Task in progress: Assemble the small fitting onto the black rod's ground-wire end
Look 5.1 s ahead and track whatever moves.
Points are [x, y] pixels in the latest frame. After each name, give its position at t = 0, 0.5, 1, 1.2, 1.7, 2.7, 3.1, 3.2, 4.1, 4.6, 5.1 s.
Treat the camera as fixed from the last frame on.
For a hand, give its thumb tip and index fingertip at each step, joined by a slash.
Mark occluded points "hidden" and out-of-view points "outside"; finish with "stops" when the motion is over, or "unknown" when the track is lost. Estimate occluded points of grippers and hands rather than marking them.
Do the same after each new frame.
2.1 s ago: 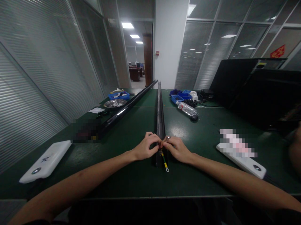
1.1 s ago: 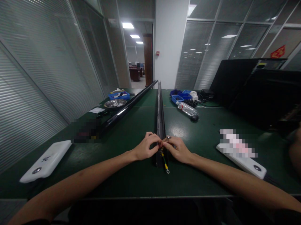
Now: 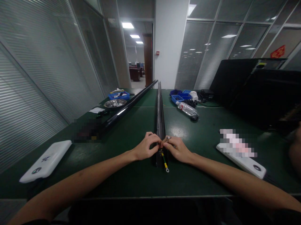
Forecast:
left hand: [154, 148]/[155, 151] [154, 148]/[155, 150] [154, 148]/[155, 151] [154, 148]/[156, 150] [154, 148]/[155, 150] [156, 147]/[157, 146] [157, 146]/[158, 144] [157, 146]/[158, 144] [155, 147]/[156, 148] [156, 149]/[156, 149] [156, 149]/[158, 150]

